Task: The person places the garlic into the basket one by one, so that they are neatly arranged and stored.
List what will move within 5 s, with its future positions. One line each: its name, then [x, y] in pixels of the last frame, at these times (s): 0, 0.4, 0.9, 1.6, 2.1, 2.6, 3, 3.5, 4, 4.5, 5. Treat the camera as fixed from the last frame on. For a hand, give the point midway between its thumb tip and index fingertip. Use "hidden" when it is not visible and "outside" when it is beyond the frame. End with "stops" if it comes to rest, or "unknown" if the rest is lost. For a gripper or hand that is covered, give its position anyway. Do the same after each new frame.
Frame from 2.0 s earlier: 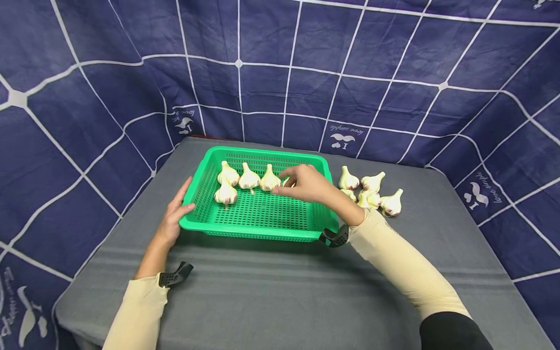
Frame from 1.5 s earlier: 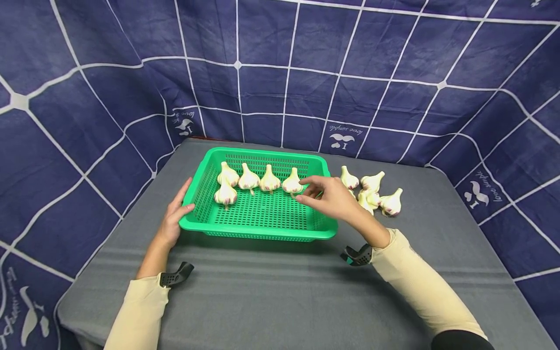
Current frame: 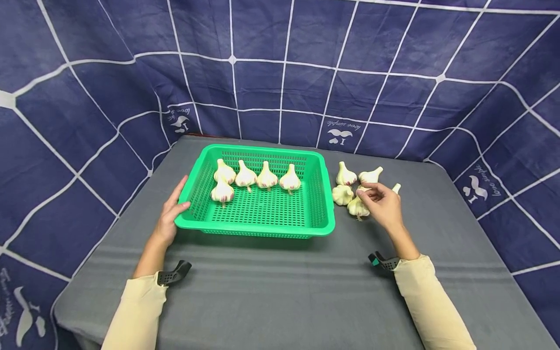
white garlic bulb: [357, 207] [357, 207] [359, 206] [358, 208] [360, 207] [364, 202] [367, 199] [368, 196] [368, 189] [367, 178] [355, 170]
right hand: [361, 189] [366, 194] [363, 199] [362, 199] [362, 205] [364, 196] [369, 190] [371, 189] [370, 184] [370, 177] [357, 168]

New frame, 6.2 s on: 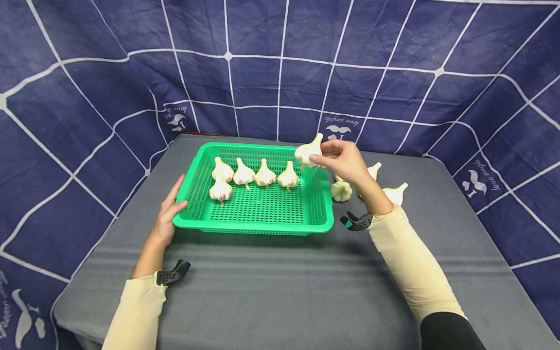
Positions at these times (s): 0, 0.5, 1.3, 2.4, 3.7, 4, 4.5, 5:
white garlic bulb: [309, 154] [288, 148] [251, 149] [241, 184] [243, 192] stops
right hand: [312, 153] [288, 147] [251, 148] [238, 185] [240, 183] [242, 170] [263, 162] [296, 166]

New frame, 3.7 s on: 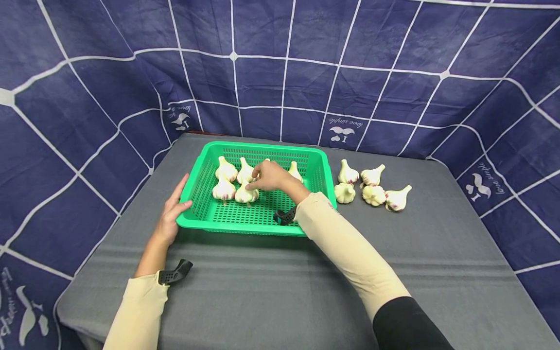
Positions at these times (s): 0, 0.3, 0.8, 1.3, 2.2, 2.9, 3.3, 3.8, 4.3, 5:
right hand: [244, 183] [246, 170] [268, 163] [301, 167] [349, 167] [382, 174] [377, 181] [371, 187] [367, 195] [362, 193]

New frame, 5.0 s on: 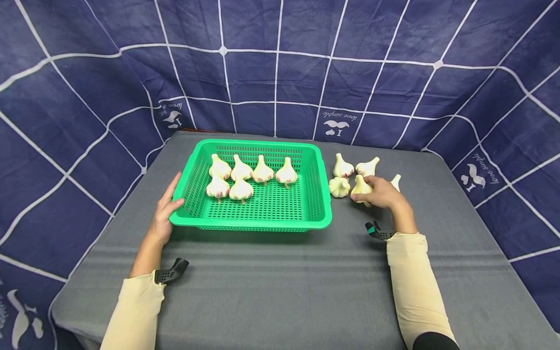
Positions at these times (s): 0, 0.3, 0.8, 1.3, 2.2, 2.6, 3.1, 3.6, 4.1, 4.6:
white garlic bulb: [361, 191] [368, 181] [367, 170] [355, 169] [329, 163] [312, 160] [294, 156] [280, 151] [265, 160] [260, 177]
right hand: [357, 188] [362, 181] [358, 168] [350, 165] [329, 162] [313, 161] [296, 158] [281, 154] [266, 161] [262, 181]

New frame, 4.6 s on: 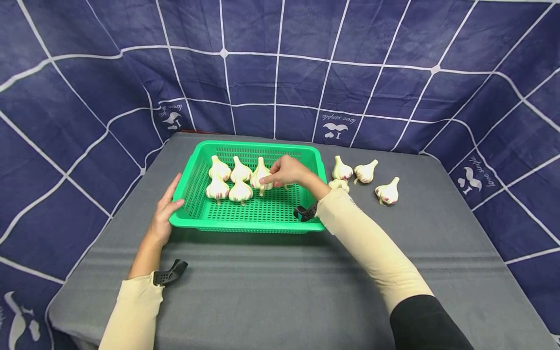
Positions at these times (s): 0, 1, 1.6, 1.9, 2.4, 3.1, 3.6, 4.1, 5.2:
white garlic bulb: [262, 178] [263, 190] stops
right hand: [262, 182] [268, 190] [265, 192] [261, 186] [263, 187] [261, 182] [258, 180] [257, 174] [267, 163]

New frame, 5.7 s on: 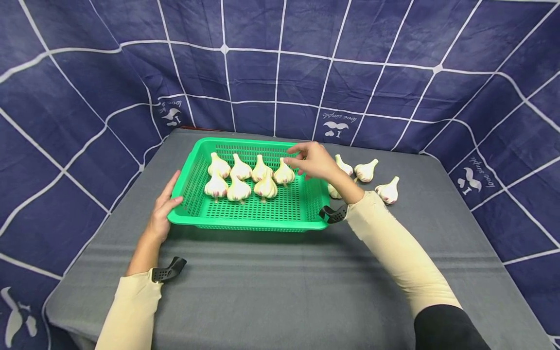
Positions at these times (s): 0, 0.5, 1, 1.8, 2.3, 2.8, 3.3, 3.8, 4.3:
white garlic bulb: [334, 191] [334, 191] [334, 191] [334, 191] [340, 187] [343, 187] [347, 184] [350, 178] [349, 171]
right hand: [282, 156] [308, 152] [329, 159] [338, 179] [341, 186] [343, 184] [345, 180] [351, 174] [352, 167]

